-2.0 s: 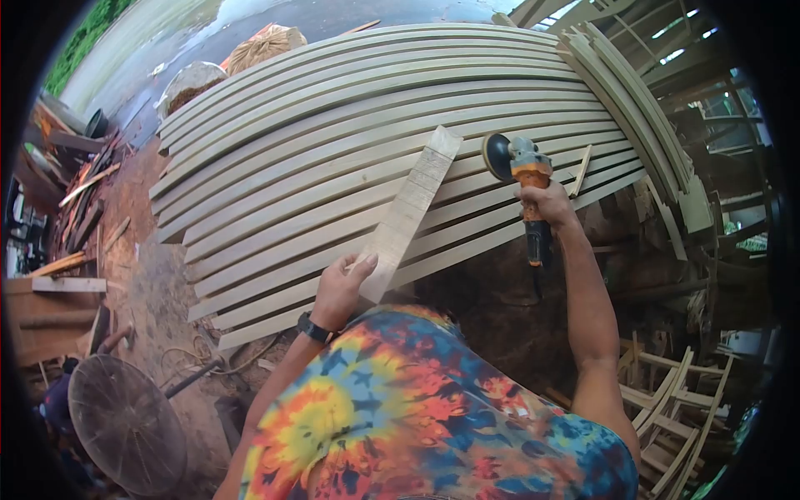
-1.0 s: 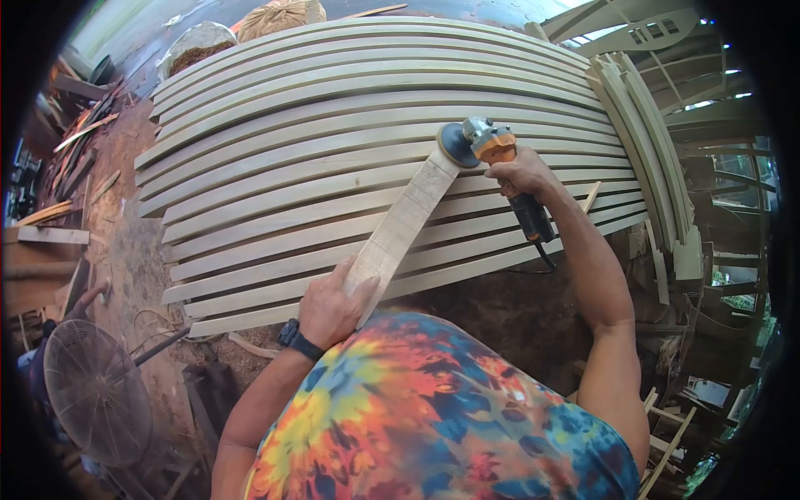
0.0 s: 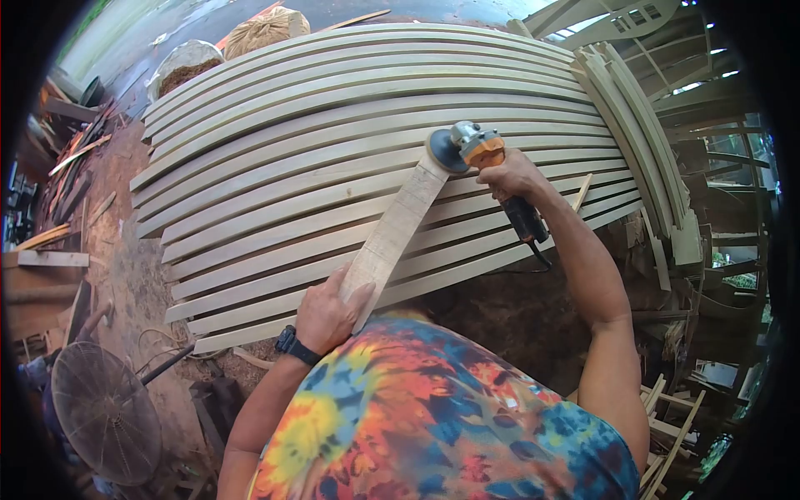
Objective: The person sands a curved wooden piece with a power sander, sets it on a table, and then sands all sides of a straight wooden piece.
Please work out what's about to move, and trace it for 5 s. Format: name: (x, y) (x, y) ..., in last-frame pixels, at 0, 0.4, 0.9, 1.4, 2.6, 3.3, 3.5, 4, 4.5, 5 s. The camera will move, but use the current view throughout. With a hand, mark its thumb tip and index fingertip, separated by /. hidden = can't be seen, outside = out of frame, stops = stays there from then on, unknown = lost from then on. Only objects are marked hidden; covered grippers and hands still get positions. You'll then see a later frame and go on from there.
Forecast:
orange and black power sander: (494, 165) (495, 168) (496, 158) (490, 158) (490, 172) (504, 174) (498, 174) (487, 175) (479, 173) (482, 170)
short curved wooden piece: (394, 234) (395, 233) (396, 230) (395, 231) (392, 235) (364, 199) (362, 197) (359, 198) stops
left hand: (364, 294)/(368, 281) (362, 293)/(364, 278) (362, 294)/(369, 279) (364, 291)/(368, 275) (365, 286)/(359, 261) (264, 209)/(273, 209) (269, 206)/(282, 204) (278, 200)/(287, 208) stops
right hand: (481, 176)/(487, 174) (483, 178)/(488, 175) (481, 168)/(487, 163) (477, 167)/(480, 161) (477, 182)/(482, 176) (487, 183)/(494, 182) (479, 181)/(488, 181) (468, 184)/(483, 174) (459, 187)/(477, 172) (464, 181)/(483, 165)

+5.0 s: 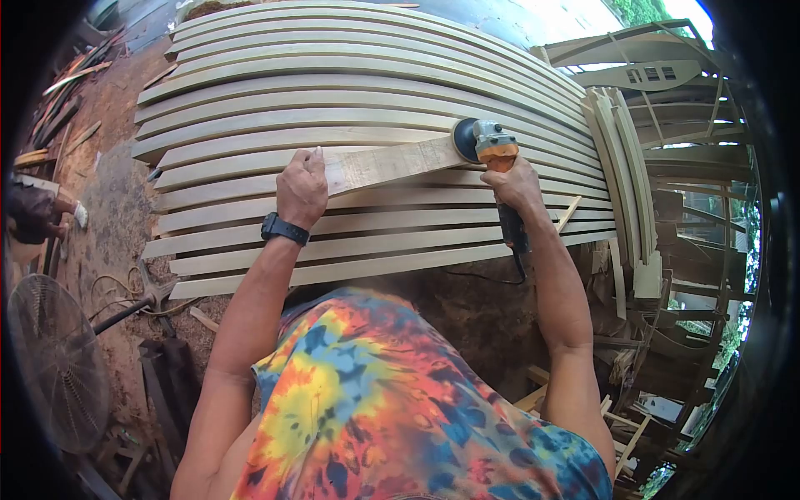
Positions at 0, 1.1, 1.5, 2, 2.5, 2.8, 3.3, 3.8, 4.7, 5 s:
orange and black power sander: (501, 167) (482, 171) (469, 177) (516, 171) (504, 173) (494, 178) (488, 176) (490, 175) (489, 175) (469, 175)
right hand: (485, 173)/(500, 164) (467, 180)/(478, 170) (455, 185)/(465, 176) (500, 174)/(509, 174) (488, 178)/(500, 175) (479, 184)/(491, 175) (473, 183)/(484, 174) (473, 183)/(485, 174) (472, 180)/(482, 171) (458, 180)/(469, 172)

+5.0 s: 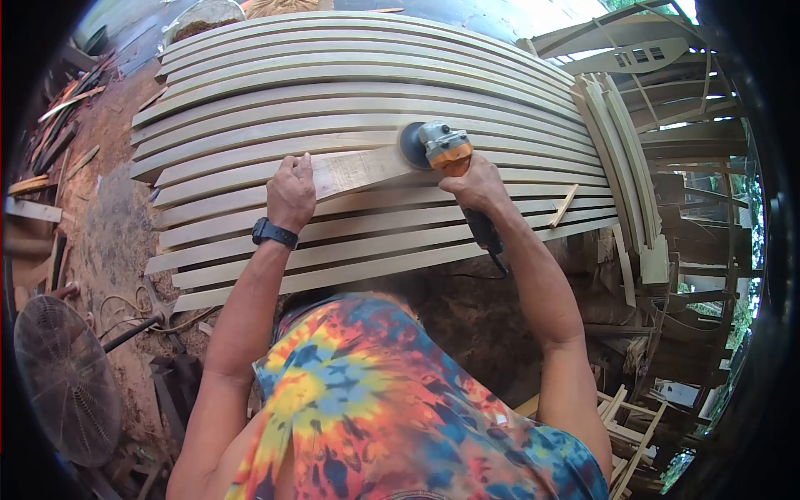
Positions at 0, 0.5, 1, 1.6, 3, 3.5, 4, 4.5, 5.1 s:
orange and black power sander: (458, 171) (453, 166) (500, 168) (485, 158) (456, 172) (497, 165) (476, 168) (454, 178) (455, 179)
right hand: (447, 177)/(458, 169) (441, 173)/(453, 158) (486, 173)/(498, 166) (469, 165)/(483, 161) (441, 180)/(451, 166) (483, 168)/(494, 161) (464, 175)/(476, 165) (440, 189)/(453, 176) (441, 188)/(451, 179)

